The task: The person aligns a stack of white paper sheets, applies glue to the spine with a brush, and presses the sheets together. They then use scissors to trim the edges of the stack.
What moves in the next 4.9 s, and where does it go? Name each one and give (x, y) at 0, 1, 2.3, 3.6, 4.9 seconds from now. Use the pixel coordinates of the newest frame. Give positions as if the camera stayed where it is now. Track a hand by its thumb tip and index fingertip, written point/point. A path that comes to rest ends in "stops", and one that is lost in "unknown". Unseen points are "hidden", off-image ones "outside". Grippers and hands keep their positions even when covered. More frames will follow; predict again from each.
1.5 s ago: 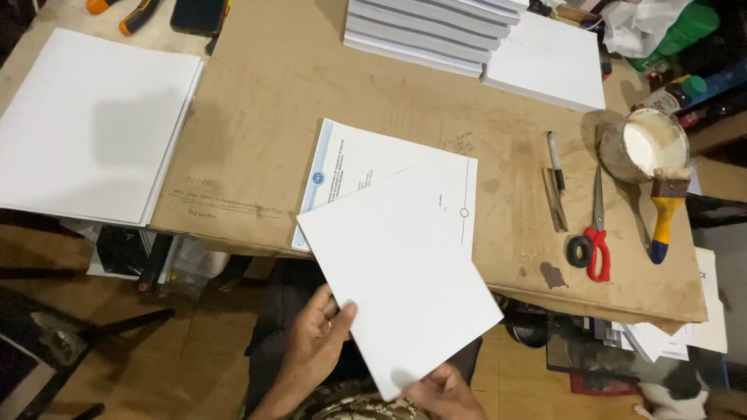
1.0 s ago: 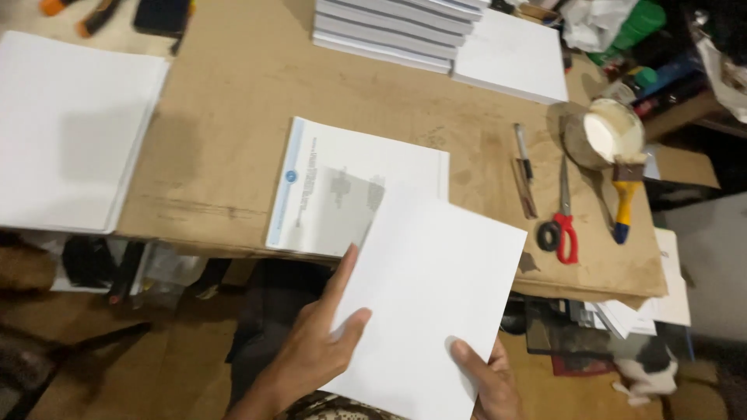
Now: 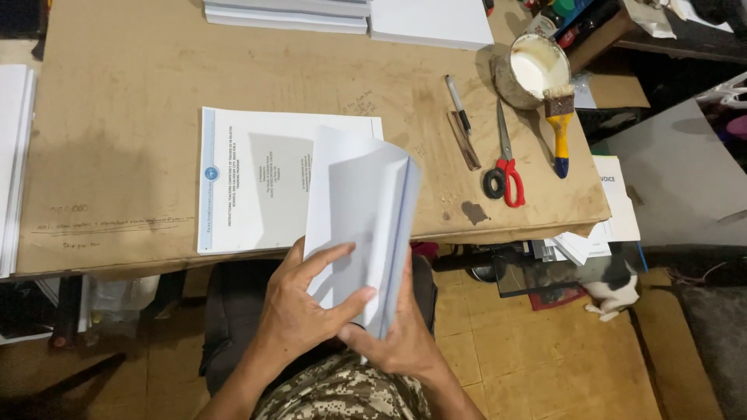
folded white paper sheet: (391, 239) (393, 227) (388, 207) (311, 156) (322, 160)
folded white paper sheet: (341, 216) (246, 180) (280, 209) (308, 234) (327, 233)
left hand: (370, 294)/(352, 245) (185, 118)/(215, 128) (259, 149)/(231, 140) (242, 202)/(222, 192) (244, 257)/(230, 232)
right hand: (341, 325)/(396, 236) (447, 259)/(442, 262) (423, 205)/(430, 193) (393, 186)/(398, 176) (432, 226)/(430, 213)

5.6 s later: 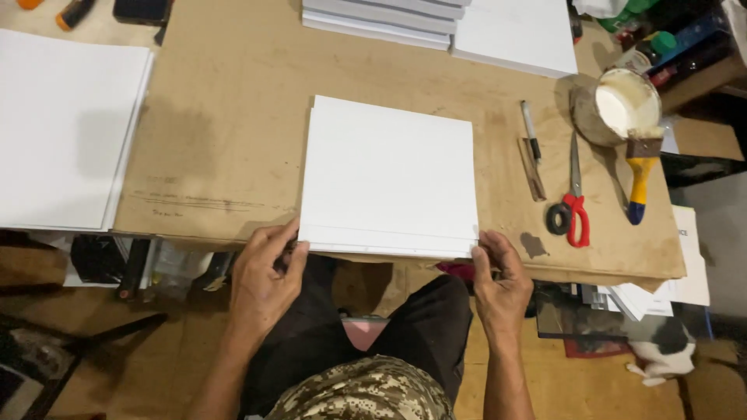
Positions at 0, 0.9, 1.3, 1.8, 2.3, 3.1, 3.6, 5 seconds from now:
left hand: (305, 246)/(297, 218) (303, 246)/(298, 226) (306, 249)/(297, 222) (303, 254)/(296, 232) (304, 256)/(298, 233) (301, 259)/(295, 238) (302, 262)/(294, 237) (398, 208)/(397, 184)
right hand: (477, 250)/(489, 232) (487, 251)/(485, 241) (485, 253)/(491, 236) (486, 259)/(493, 245) (484, 258)/(492, 245) (481, 260)/(487, 250) (481, 264)/(486, 255) (658, 170)/(620, 168)

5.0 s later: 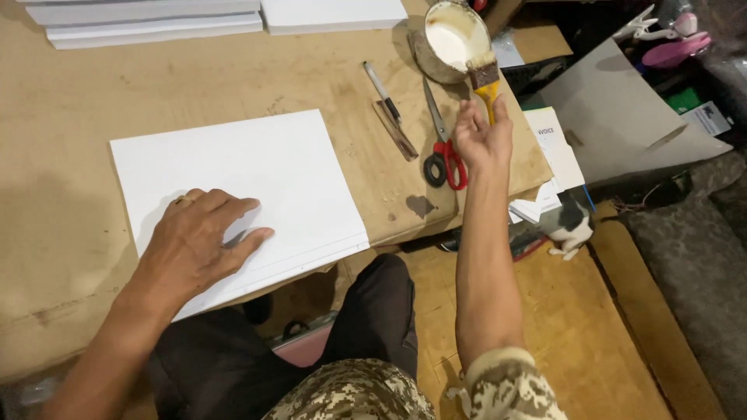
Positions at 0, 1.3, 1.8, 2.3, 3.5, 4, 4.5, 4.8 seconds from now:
glue brush with yellow and blue handle: (489, 93) (520, 15) (522, 28) (550, 126) (272, 287) (344, 269) (203, 354) (210, 336)
right hand: (500, 95)/(473, 101) (514, 14)/(525, 29) (506, 36)/(516, 53) (534, 116)/(536, 124) (265, 289)/(268, 279) (339, 270)/(347, 258) (221, 351)/(208, 349) (225, 322)/(233, 305)

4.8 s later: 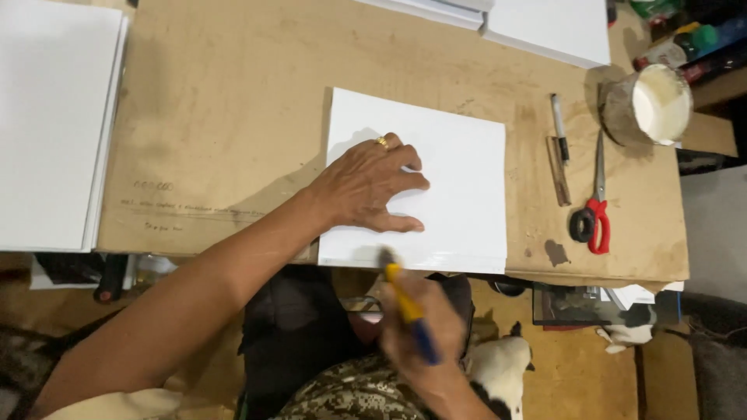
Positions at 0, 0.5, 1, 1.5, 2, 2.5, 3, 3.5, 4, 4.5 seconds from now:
folded white paper sheet: (417, 184) (417, 184) (417, 184) (417, 184) (417, 184) (417, 184) (417, 184) (419, 185) (422, 184) (466, 157)
glue brush with yellow and blue handle: (406, 306) (390, 301) (385, 308) (395, 310) (612, 311) (717, 325) (688, 172) (723, 206) stops
left hand: (418, 229)/(420, 191) (417, 230)/(420, 191) (418, 230)/(420, 190) (420, 227)/(425, 186) (421, 228)/(428, 187) (419, 225)/(428, 187) (420, 222)/(426, 186) (423, 218)/(425, 193) (418, 204)/(420, 190) (371, 88)/(379, 67)
right hand: (389, 292)/(400, 279) (374, 291)/(384, 283) (369, 296)/(378, 290) (358, 299)/(367, 286) (560, 294)/(569, 286) (674, 297)/(668, 296) (673, 164)/(665, 158) (482, 120)/(482, 101) (502, 155)/(502, 143) (520, 169)/(509, 147)

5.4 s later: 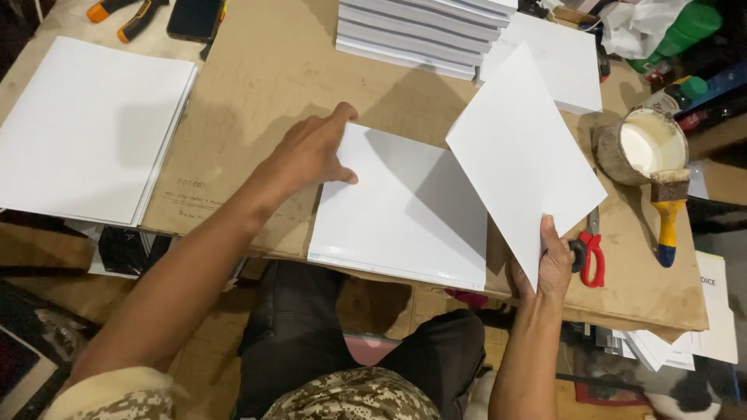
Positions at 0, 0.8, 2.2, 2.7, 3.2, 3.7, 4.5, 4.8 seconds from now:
folded white paper sheet: (525, 163) (537, 159) (481, 185) (511, 174) (512, 182) stops
folded white paper sheet: (403, 208) (129, 165) (165, 169) stops
left hand: (345, 185)/(351, 123) (62, 106)/(57, 86) (371, 167)/(367, 169) (331, 269)/(326, 235) (397, 292)/(395, 297) (430, 284)/(425, 290) (414, 297)/(423, 293) (383, 319)/(396, 316)
right hand: (547, 216)/(550, 204) (550, 219)/(547, 205) (571, 245)/(570, 226) (549, 233)/(546, 220) (549, 235)/(551, 224) (549, 237)/(551, 226) (550, 239)/(551, 227) (552, 243)/(551, 228)

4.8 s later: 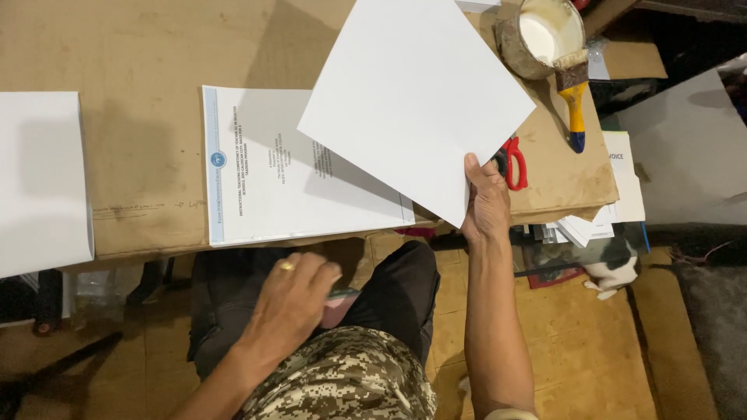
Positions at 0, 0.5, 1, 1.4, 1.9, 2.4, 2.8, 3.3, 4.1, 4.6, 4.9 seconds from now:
folded white paper sheet: (417, 103) (436, 88) (410, 121) (338, 141) (321, 148) (319, 153) (313, 159) (305, 161) (305, 167) (305, 157) (304, 157)
left hand: (322, 281)/(333, 274) (149, 312)/(138, 319) (127, 290)/(147, 320) (223, 266)/(188, 240) (227, 254)/(203, 228) (231, 249)/(219, 233) (230, 247)/(224, 244) (223, 258)/(220, 250) (225, 254)/(219, 249) (229, 244)/(222, 236) (226, 242)/(220, 236)
right hand: (468, 156)/(466, 142) (470, 154)/(468, 139) (458, 156)/(459, 141) (407, 155)/(409, 144) (397, 155)/(398, 148) (393, 156)/(395, 154) (397, 162)/(403, 150) (391, 162)/(393, 150) (408, 235)/(406, 217) (406, 224)/(405, 217) (406, 228)/(404, 222)

